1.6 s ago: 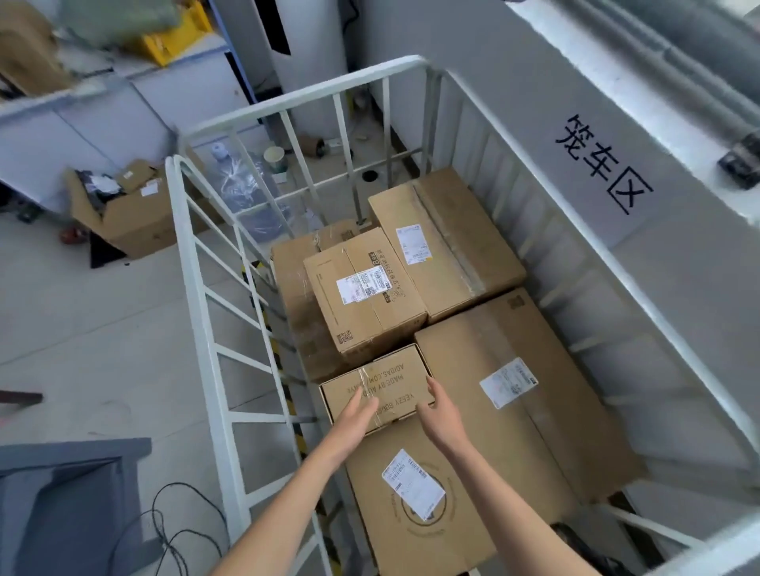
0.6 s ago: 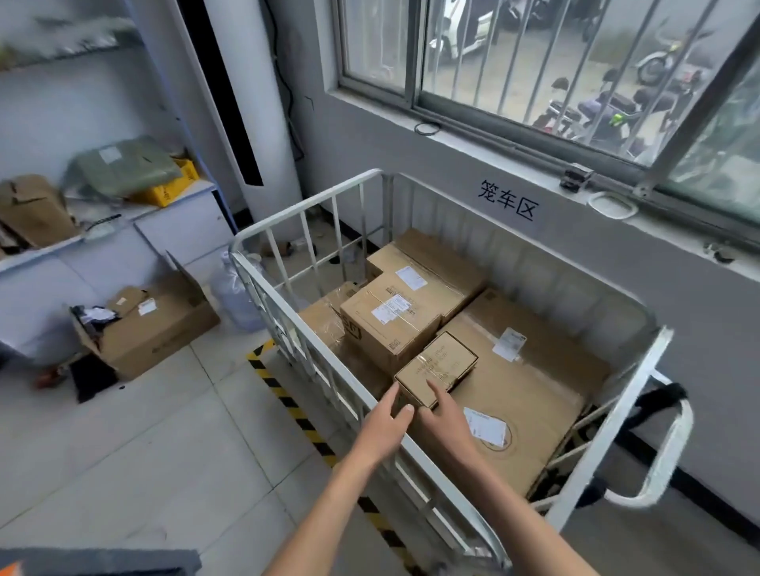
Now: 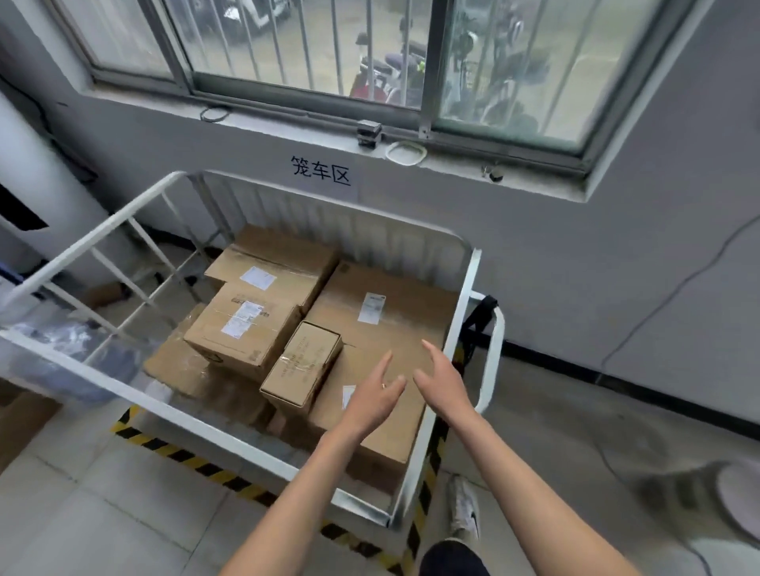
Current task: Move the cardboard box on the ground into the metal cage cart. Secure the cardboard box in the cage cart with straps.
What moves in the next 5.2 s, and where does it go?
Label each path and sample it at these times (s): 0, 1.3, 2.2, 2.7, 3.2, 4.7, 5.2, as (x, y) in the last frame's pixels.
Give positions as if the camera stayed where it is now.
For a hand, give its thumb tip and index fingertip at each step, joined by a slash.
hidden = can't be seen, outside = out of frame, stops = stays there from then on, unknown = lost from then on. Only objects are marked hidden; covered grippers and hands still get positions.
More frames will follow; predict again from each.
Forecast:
black elastic strap with hooks: hidden (475, 438) outside outside outside (196, 310) (259, 381)
left hand: (404, 376)/(390, 351) (447, 453)/(467, 456) (586, 536)/(574, 504) outside outside (282, 158)/(304, 164) (319, 319)/(329, 330)
right hand: (419, 373)/(424, 340) (466, 453)/(474, 442) outside outside outside (333, 249)/(331, 238) (363, 395)/(362, 389)

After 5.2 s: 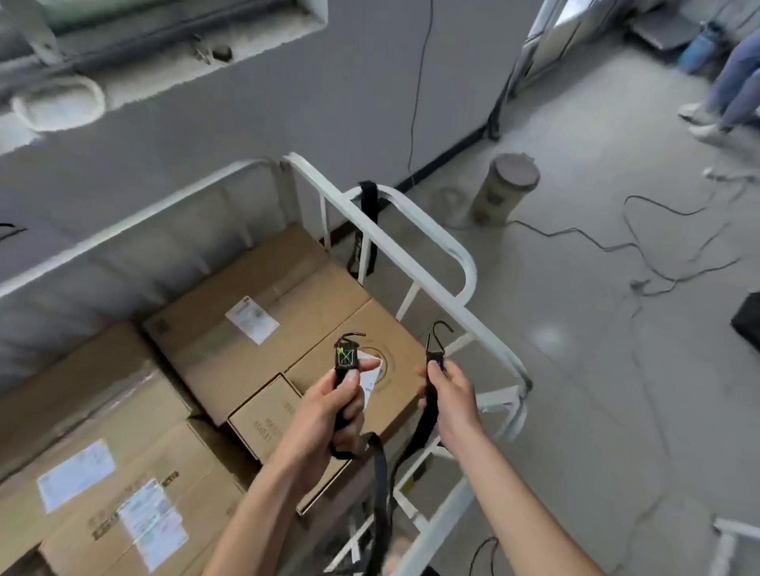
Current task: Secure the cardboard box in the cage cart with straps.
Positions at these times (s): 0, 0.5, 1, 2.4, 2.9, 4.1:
black elastic strap with hooks: (382, 505) (396, 426) (387, 419) outside outside outside
right hand: (429, 366)/(421, 365) (395, 315)/(392, 312) (404, 326)/(396, 332) outside outside outside

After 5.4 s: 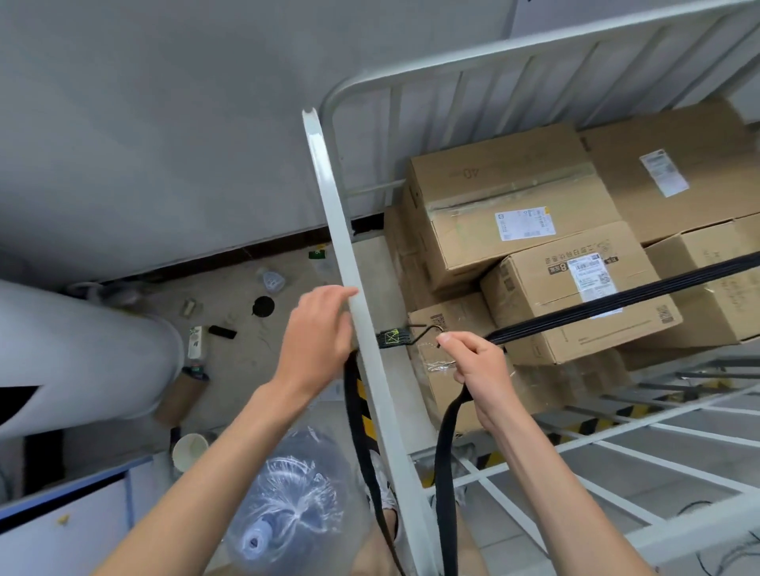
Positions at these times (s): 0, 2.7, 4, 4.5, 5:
black elastic strap with hooks: (511, 334) (724, 464) (677, 285) (741, 267) (742, 276)
left hand: (346, 314)/(357, 288) outside outside outside outside
right hand: (441, 336)/(435, 338) outside outside outside outside

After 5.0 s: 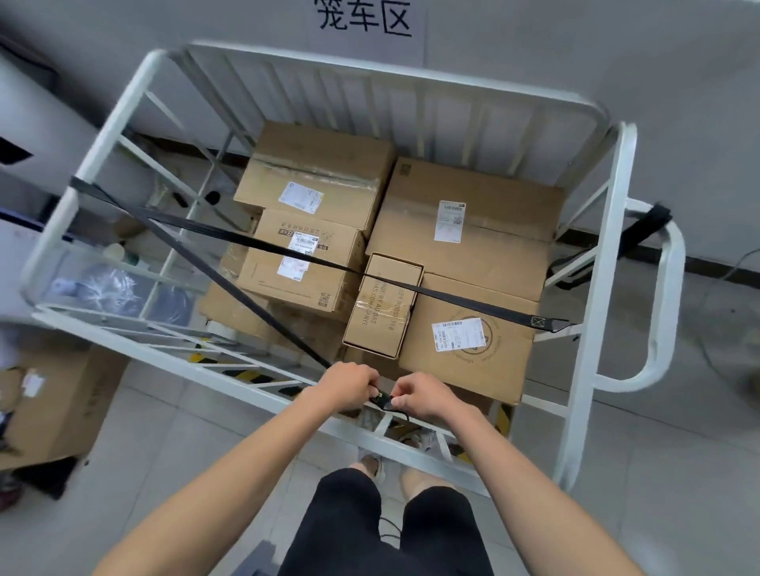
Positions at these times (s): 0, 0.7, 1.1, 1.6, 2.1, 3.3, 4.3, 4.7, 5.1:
black elastic strap with hooks: (243, 241) (224, 240) (359, 270) stops
black elastic strap with hooks: (629, 238) (629, 238) (629, 238) (629, 238) (629, 238) (633, 234) outside outside outside
left hand: (375, 388)/(373, 389) (283, 383)/(281, 384) (341, 353)/(342, 354) (691, 399)/(685, 382) outside (690, 218)/(675, 218) outside outside unknown
right hand: (390, 404)/(391, 404) (297, 397)/(298, 396) (372, 358)/(372, 347) (705, 433)/(705, 402) outside outside/(750, 167) outside outside outside

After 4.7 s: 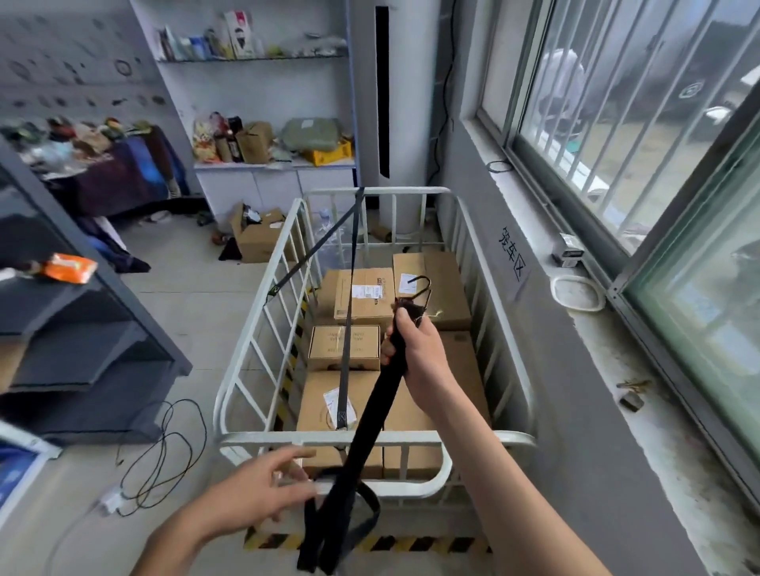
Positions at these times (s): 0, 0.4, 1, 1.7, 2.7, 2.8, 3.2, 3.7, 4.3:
black elastic strap with hooks: (366, 439) (345, 347) (344, 248) (368, 176) (368, 335) (360, 351) (381, 390) (389, 416) (382, 375)
left hand: (317, 486)/(320, 452) (323, 218)/(342, 223) (337, 113)/(346, 110) (399, 91)/(404, 103) (390, 243)/(387, 247) (394, 263)/(393, 266) (420, 327)/(424, 327) (429, 364)/(434, 367) (422, 328)/(426, 330)
right hand: (394, 310)/(390, 321) (318, 252)/(317, 266) (314, 122)/(306, 134) (398, 57)/(374, 66) (422, 317)/(419, 312) (422, 338)/(419, 333) (438, 380)/(436, 375) (468, 418)/(467, 410) (411, 386)/(410, 377)

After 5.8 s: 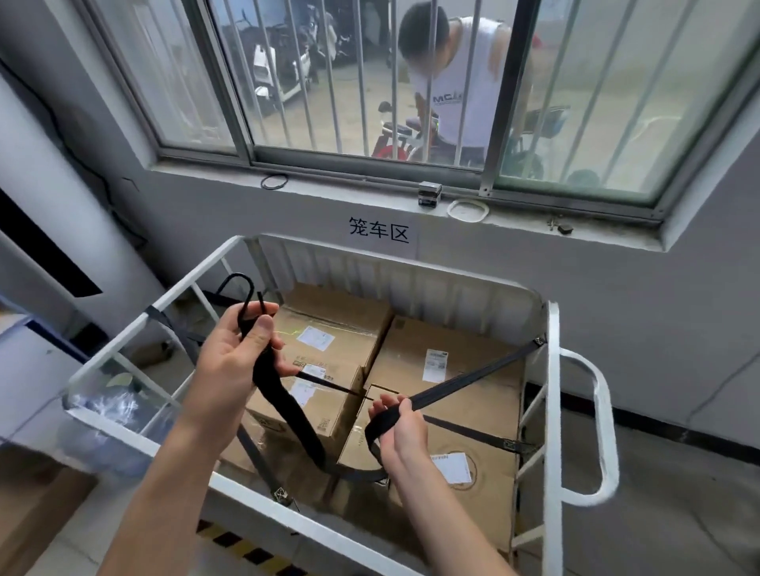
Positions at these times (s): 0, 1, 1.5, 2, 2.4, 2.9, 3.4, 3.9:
black elastic strap with hooks: (374, 437) (272, 302) (159, 295) (91, 293) (62, 287) (84, 284) (135, 257) (193, 271)
left hand: (269, 318)/(279, 308) (234, 223)/(240, 218) (153, 215)/(155, 211) (57, 199)/(62, 197) (46, 202)/(46, 203) (63, 176)/(57, 173) (123, 173)/(124, 175) (194, 234)/(195, 230)
right hand: (401, 402)/(394, 400) (321, 304)/(314, 300) (229, 292)/(225, 289) (156, 294)/(152, 291) (125, 289)/(134, 290) (148, 278)/(163, 267) (179, 257)/(182, 247) (225, 258)/(224, 254)

